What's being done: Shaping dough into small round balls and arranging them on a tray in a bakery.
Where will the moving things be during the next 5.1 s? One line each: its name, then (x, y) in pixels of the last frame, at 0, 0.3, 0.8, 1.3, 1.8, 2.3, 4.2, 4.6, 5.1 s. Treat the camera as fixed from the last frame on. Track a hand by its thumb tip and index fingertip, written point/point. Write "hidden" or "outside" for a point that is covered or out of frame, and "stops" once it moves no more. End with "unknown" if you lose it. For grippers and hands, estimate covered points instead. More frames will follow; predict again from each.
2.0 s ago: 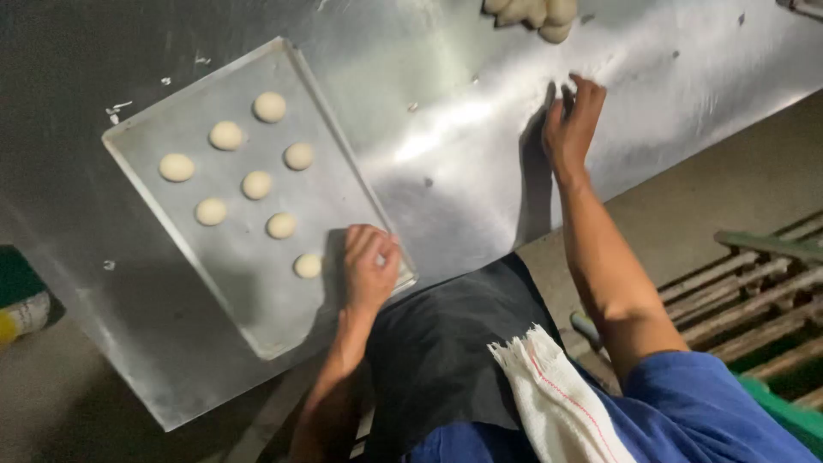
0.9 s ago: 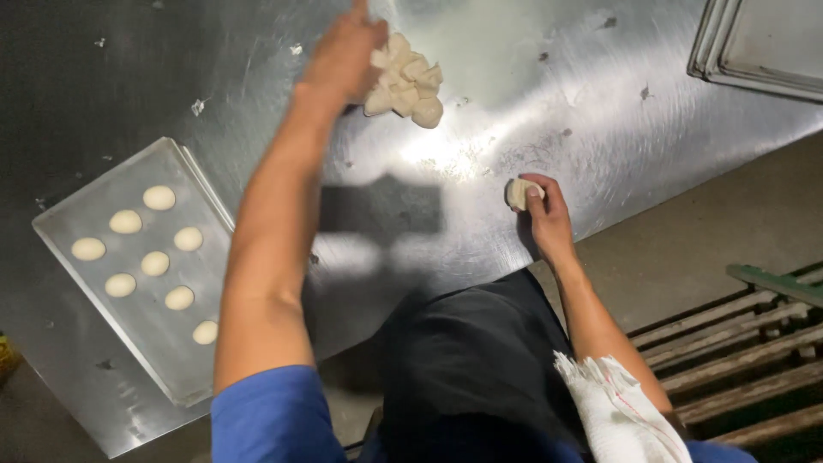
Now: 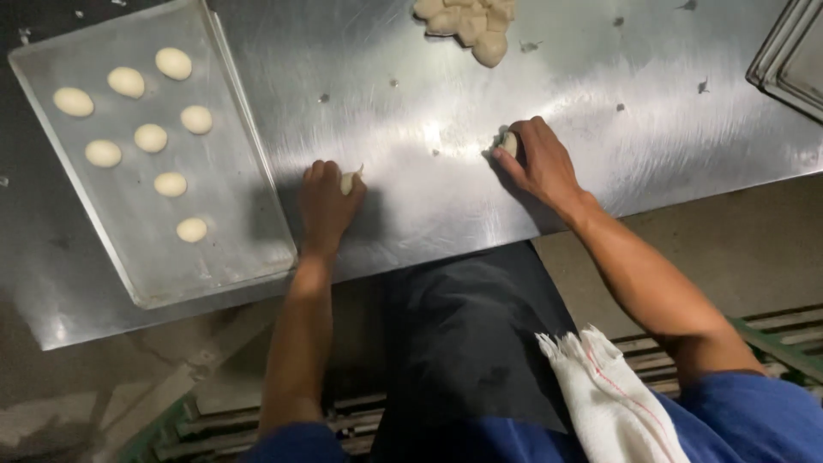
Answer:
small dough ball: (347, 183) hidden hidden hidden hidden hidden hidden (370, 165) hidden
left hand: (357, 179)/(339, 178) (373, 162)/(364, 152) (413, 178)/(411, 169) (376, 210)/(374, 200) (382, 131)/(379, 124) (438, 108)/(432, 102) unknown
right hand: (496, 146)/(512, 124) (479, 136)/(487, 121) (470, 164)/(468, 152) (527, 186)/(530, 178) (535, 132)/(535, 121) (468, 121)/(469, 109) (455, 103)/(457, 101) (503, 146)/(505, 139) (528, 110)/(527, 96)

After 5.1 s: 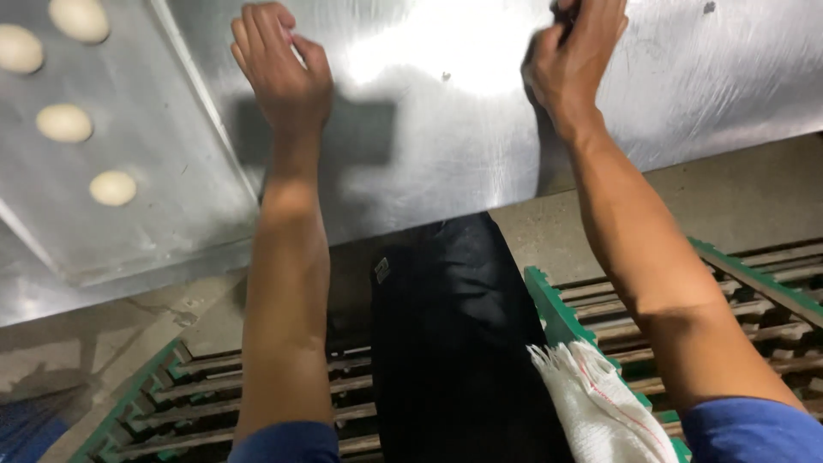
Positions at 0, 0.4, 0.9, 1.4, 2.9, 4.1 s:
small dough ball: hidden hidden hidden hidden (462, 83) (85, 115)
small dough ball: hidden hidden hidden hidden (292, 121) outside
right hand: (562, 37)/(564, 13) (479, 12)/outside (507, 96)/(511, 85) (470, 59)/(467, 38) (449, 105)/(468, 60) (86, 135)/(68, 94)

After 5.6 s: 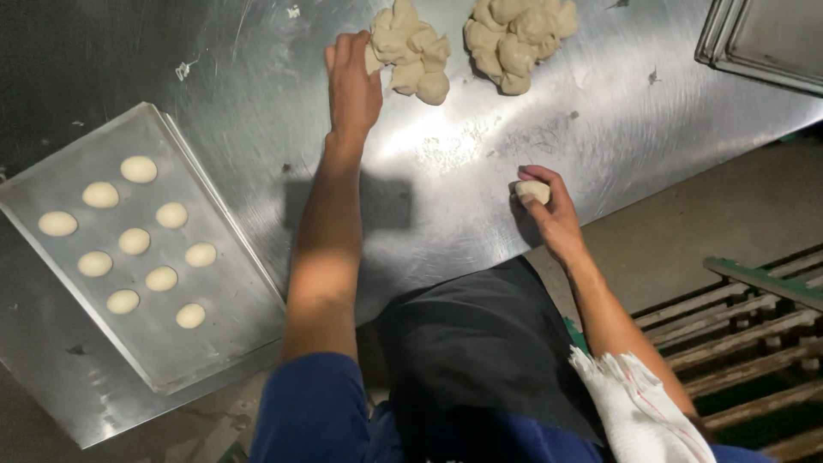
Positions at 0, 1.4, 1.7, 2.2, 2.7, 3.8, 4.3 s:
left hand: (377, 75)/(370, 28) (388, 195)/(379, 188) (387, 229)/(384, 223) (332, 250)/(324, 244) (352, 164)/(344, 162) (348, 256)/(342, 249) (345, 182)/(338, 175)
right hand: (525, 197)/(529, 171) (440, 165)/(439, 154) (441, 196)/(434, 186) (486, 190)/(484, 181) (473, 143)/(471, 135) (476, 205)/(474, 196) (471, 163)/(468, 152)

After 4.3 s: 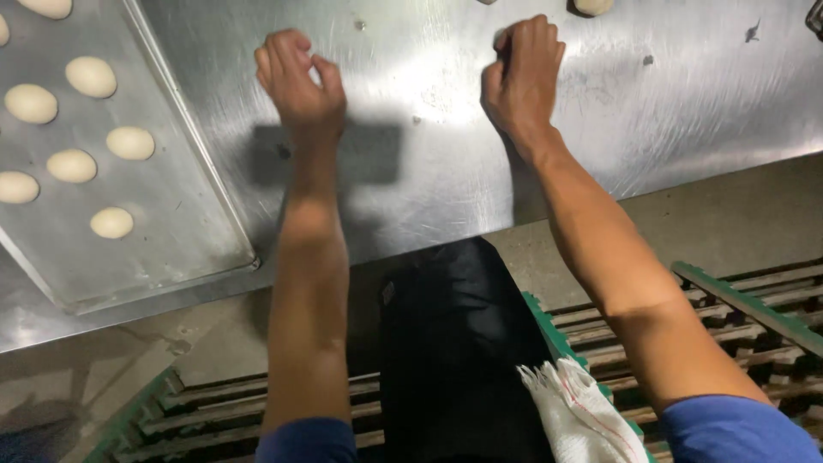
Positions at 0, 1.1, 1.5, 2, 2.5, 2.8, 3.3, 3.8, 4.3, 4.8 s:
small dough ball: hidden (314, 154) (321, 171) (329, 191) (377, 152) (411, 124) (341, 212) (332, 215) (323, 217) (312, 220)
left hand: (319, 61)/(310, 43) (319, 138)/(311, 129) (398, 73)/(392, 53) (336, 185)/(326, 167) (410, 101)/(405, 75) (414, 115)/(415, 98) (349, 207)/(340, 190) (374, 146)/(359, 124) (363, 182)/(362, 165) (339, 222)/(309, 194)
right hand: (501, 67)/(502, 45) (534, 125)/(535, 108) (454, 96)/(453, 72) (542, 161)/(541, 147) (471, 102)/(461, 81) (465, 106)/(455, 87) (518, 167)/(508, 155) (471, 139)/(467, 124) (479, 169)/(469, 156) (466, 207)/(464, 180)

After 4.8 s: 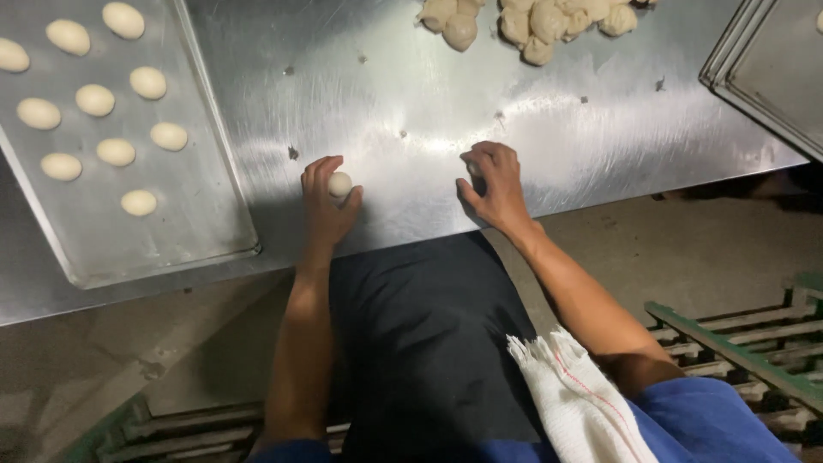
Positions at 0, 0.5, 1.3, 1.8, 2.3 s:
small dough ball: (475, 168) (475, 163) (215, 202) (233, 197) hidden
small dough ball: (339, 184) (345, 192) (117, 240) (133, 233) (102, 235)
left hand: (360, 189)/(341, 160) (357, 202)/(345, 179) (141, 243)/(101, 223) (154, 236)/(117, 219) (105, 242)/(39, 222)
right hand: (467, 183)/(468, 159) (466, 171)/(480, 152) (212, 218)/(205, 182) (229, 209)/(225, 183) (178, 182)/(165, 134)

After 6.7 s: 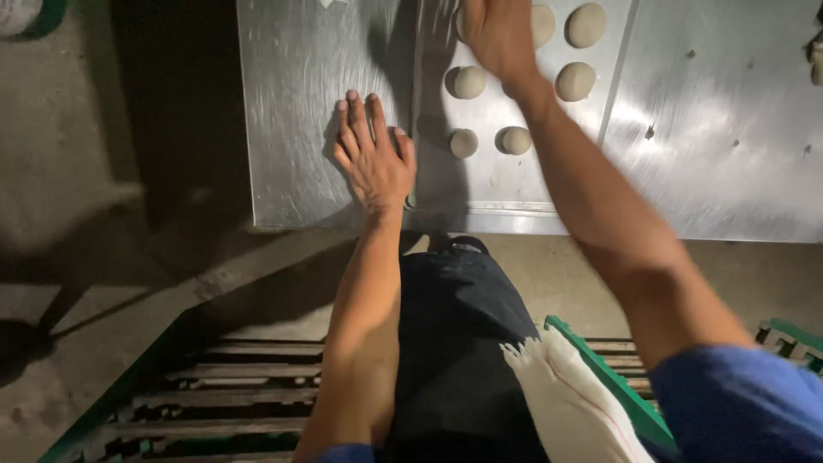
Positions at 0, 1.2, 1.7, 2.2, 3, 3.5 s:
left hand: (395, 130)/(368, 95) (459, 402)/(430, 391) (385, 417)/(404, 415) (487, 379)/(480, 363) (299, 132)/(249, 122) (357, 158)/(331, 130)

